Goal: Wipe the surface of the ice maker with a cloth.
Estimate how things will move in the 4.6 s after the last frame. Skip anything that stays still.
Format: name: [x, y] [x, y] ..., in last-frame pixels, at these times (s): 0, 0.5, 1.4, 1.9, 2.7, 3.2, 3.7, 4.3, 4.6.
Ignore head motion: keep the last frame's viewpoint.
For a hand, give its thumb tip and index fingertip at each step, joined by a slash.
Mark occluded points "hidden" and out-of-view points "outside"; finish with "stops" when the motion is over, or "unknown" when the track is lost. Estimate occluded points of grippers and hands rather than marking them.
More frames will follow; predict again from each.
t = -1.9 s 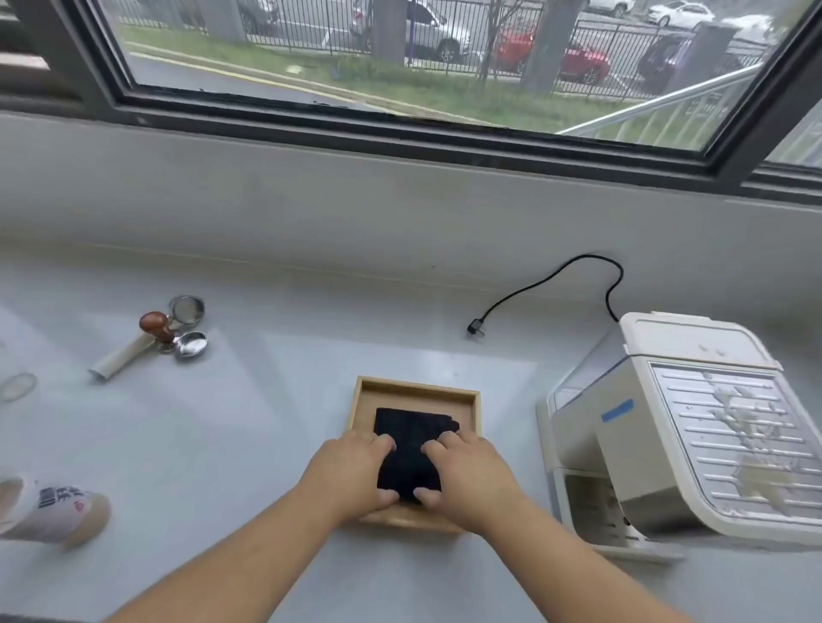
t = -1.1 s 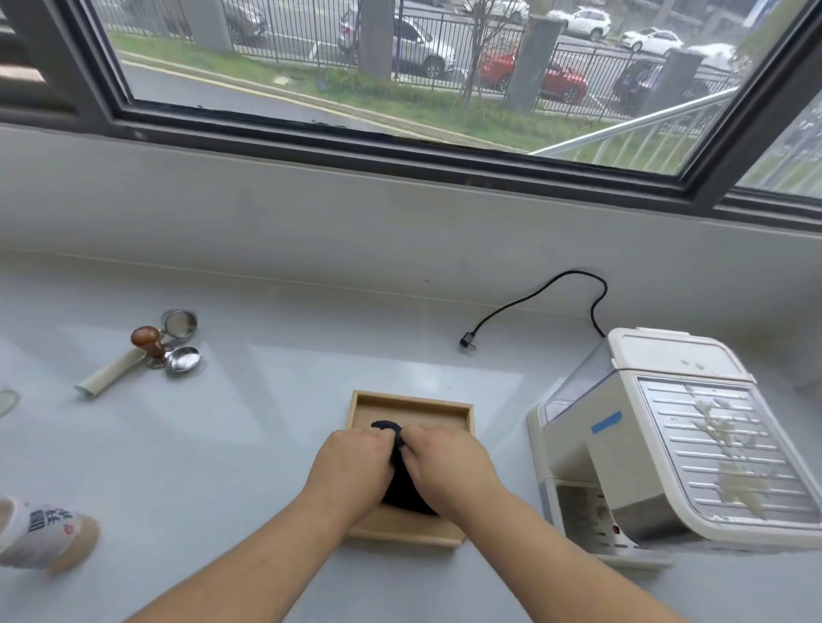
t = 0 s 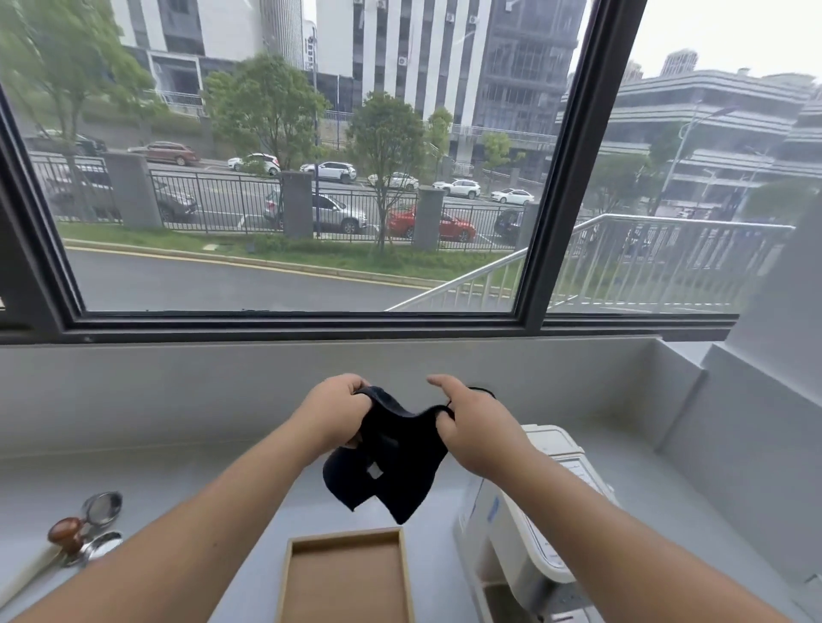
dark navy cloth: [392, 450] [504, 406] [540, 441] [528, 449] [580, 517] [529, 440] [508, 441] [584, 540] [587, 500]
left hand: [357, 402]/[375, 406] [495, 357]/[486, 347] [520, 449]/[508, 435] [506, 456]/[503, 436] [514, 455]/[504, 440] [511, 448]/[507, 437] [498, 435]/[482, 432] [526, 451]/[505, 437] [523, 460]/[502, 439]
right hand: [446, 413]/[427, 376] [515, 375]/[504, 367] [561, 434]/[545, 424] [542, 456]/[532, 442] [601, 518]/[589, 507] [546, 440]/[542, 433] [509, 454]/[507, 447] [607, 545]/[593, 528] [607, 502]/[598, 492]

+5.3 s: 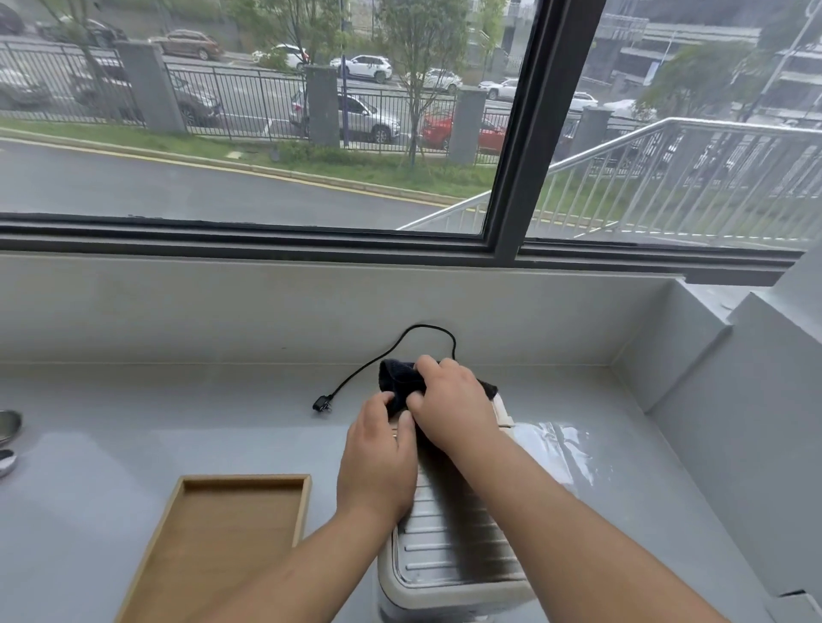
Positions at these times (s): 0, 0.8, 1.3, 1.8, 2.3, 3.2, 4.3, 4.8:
dark navy cloth: [408, 383] [381, 448] [372, 524] [366, 523] [367, 468] [377, 609] [530, 601] [533, 572]
left hand: [399, 414]/[390, 394] [363, 454]/[365, 434] [360, 521]/[349, 510] [355, 519]/[363, 499] [359, 477]/[363, 464] [363, 595]/[354, 590] [526, 602]/[515, 588] outside/[642, 616]
right hand: [419, 391]/[423, 380] [448, 464]/[437, 454] [447, 453]/[436, 448] [446, 462]/[436, 452] [445, 459]/[433, 444] [446, 457]/[437, 448] [586, 598]/[587, 548] [528, 605]/[528, 607]

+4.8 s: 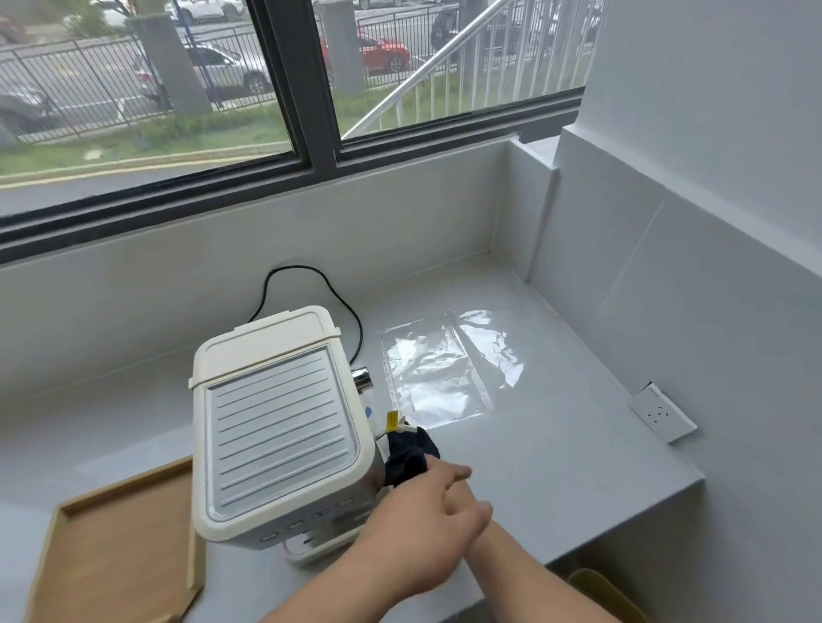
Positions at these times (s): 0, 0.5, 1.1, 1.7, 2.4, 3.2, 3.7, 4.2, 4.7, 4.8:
dark navy cloth: [410, 456] [400, 440] [372, 382] [315, 299] [310, 327] [341, 382] [322, 392] [272, 416] [273, 407] [273, 407]
left hand: [485, 497]/[473, 457] [332, 381]/[292, 326] [334, 383]/[293, 324] [330, 378]/[290, 324] [287, 375]/[270, 334] [279, 392]/[292, 349] [267, 445]/[271, 378] [202, 462]/[218, 420] [173, 457]/[176, 359] [168, 456]/[172, 353]
right hand: [409, 485]/[410, 487] [399, 446]/[391, 443] [364, 386]/[359, 390] [323, 304]/[321, 308] [311, 353]/[294, 333] [319, 413]/[313, 394] [300, 430]/[288, 417] [211, 456]/[201, 437] [188, 456]/[234, 363] [190, 451]/[236, 353]

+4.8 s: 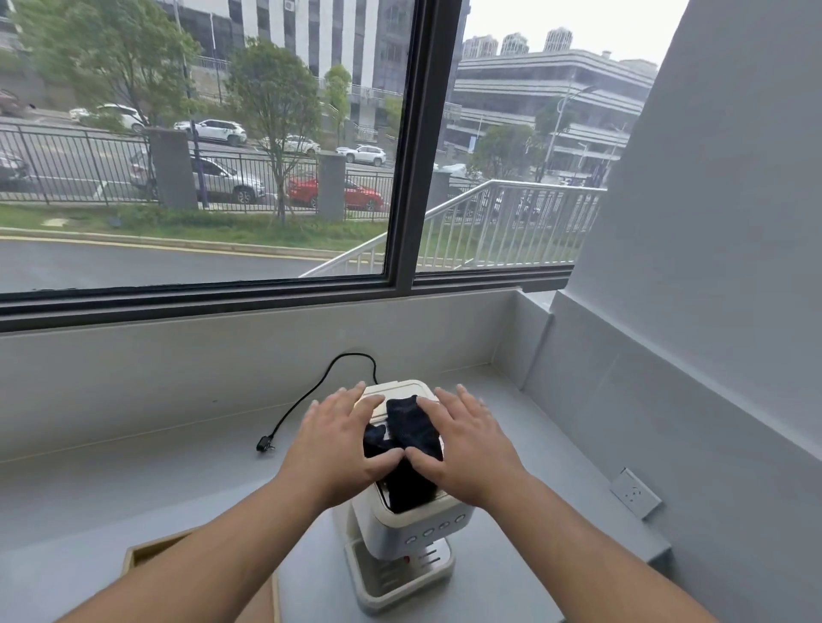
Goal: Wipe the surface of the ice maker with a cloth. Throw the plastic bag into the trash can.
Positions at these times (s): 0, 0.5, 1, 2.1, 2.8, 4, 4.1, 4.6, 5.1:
clear plastic bag: [476, 438] [476, 438] [476, 438] [476, 438] [469, 435] [550, 396] [548, 399] [558, 389] [586, 403]
left hand: [402, 448]/[381, 390] [444, 445]/[428, 387] [502, 428]/[481, 377] [512, 446]/[486, 414] [487, 473]/[470, 458] [546, 383]/[554, 390] [546, 380]/[552, 385] [531, 381]/[542, 385] [581, 370]/[517, 363]
right hand: [410, 448]/[421, 394] [455, 437]/[473, 386] [515, 423]/[526, 385] [517, 450]/[517, 427] [502, 475]/[492, 456] [564, 385]/[533, 407] [565, 378]/[535, 398] [569, 375]/[571, 378] [590, 374]/[593, 371]

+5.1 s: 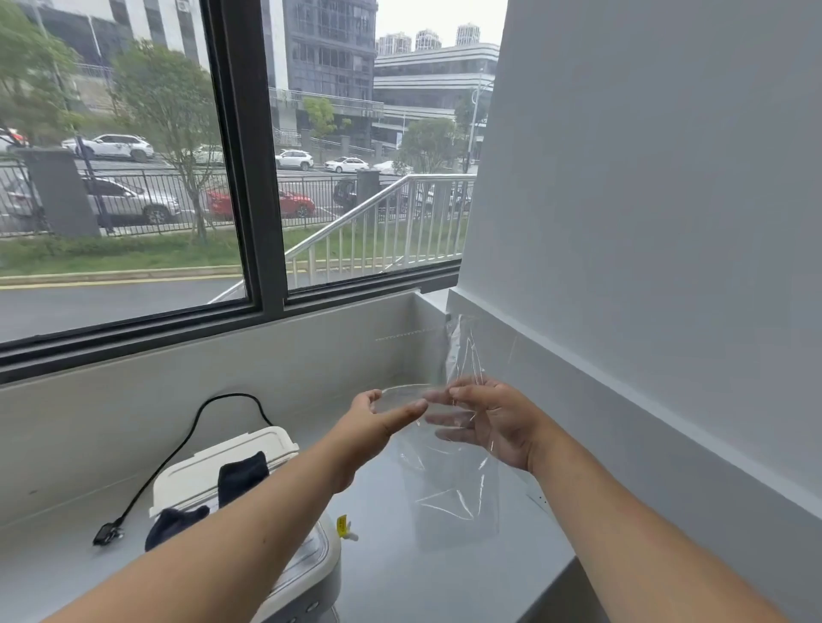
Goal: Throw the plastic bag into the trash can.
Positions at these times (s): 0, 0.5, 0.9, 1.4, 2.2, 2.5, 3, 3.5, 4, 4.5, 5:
clear plastic bag: [450, 430] [463, 412] [460, 410] [453, 429] [524, 506] [579, 520] [680, 569] [667, 615] outside outside outside
left hand: [427, 399]/[381, 390] [438, 402]/[401, 384] [435, 423]/[399, 386] [427, 420]/[429, 425] [504, 512]/[494, 479] [567, 529]/[563, 511] [682, 519]/[681, 540] [660, 568]/[662, 594] outside/[558, 610] outside/[541, 610] outside/[542, 579]
right hand: [447, 398]/[450, 394] [479, 387]/[493, 398] [483, 388]/[491, 406] [497, 411]/[483, 399] [580, 514]/[582, 492] [615, 528]/[613, 515] [648, 573]/[680, 552] [670, 611]/[671, 599] outside outside outside

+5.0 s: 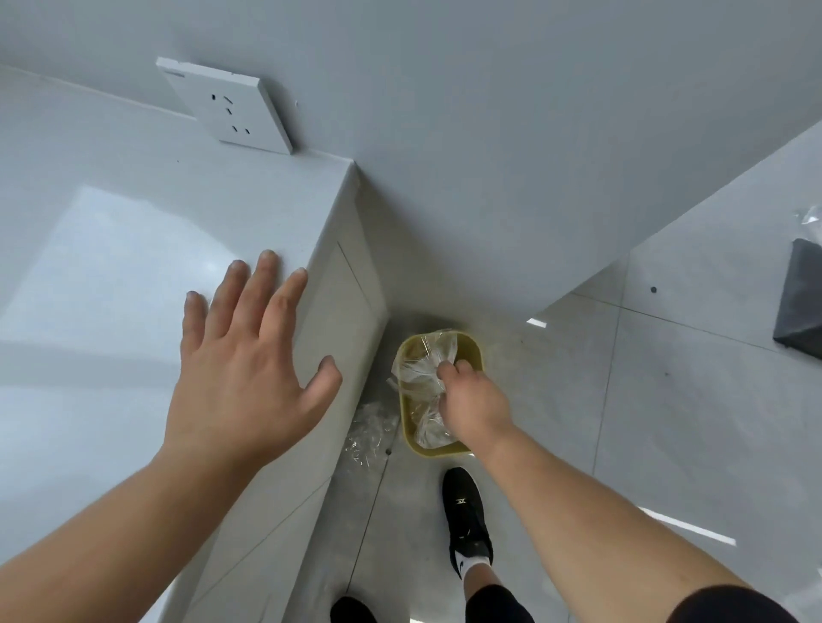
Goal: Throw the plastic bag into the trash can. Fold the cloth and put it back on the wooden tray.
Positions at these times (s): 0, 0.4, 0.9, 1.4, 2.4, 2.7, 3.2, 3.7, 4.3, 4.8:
clear plastic bag: [426, 385] [420, 385] [417, 379] [428, 381] [436, 406] [436, 406] [436, 406] hidden hidden hidden
left hand: [325, 358]/[290, 274] [327, 363]/[293, 274] [328, 363]/[293, 277] [328, 364]/[291, 280] [327, 365]/[288, 278] [329, 353]/[290, 269] [52, 359]/outside unknown
right hand: [451, 398]/[444, 372] [434, 401]/[438, 375] [420, 404]/[437, 367] [412, 406]/[429, 367] [416, 408]/[445, 345] [422, 390]/[447, 315] [190, 301]/[244, 137] unknown

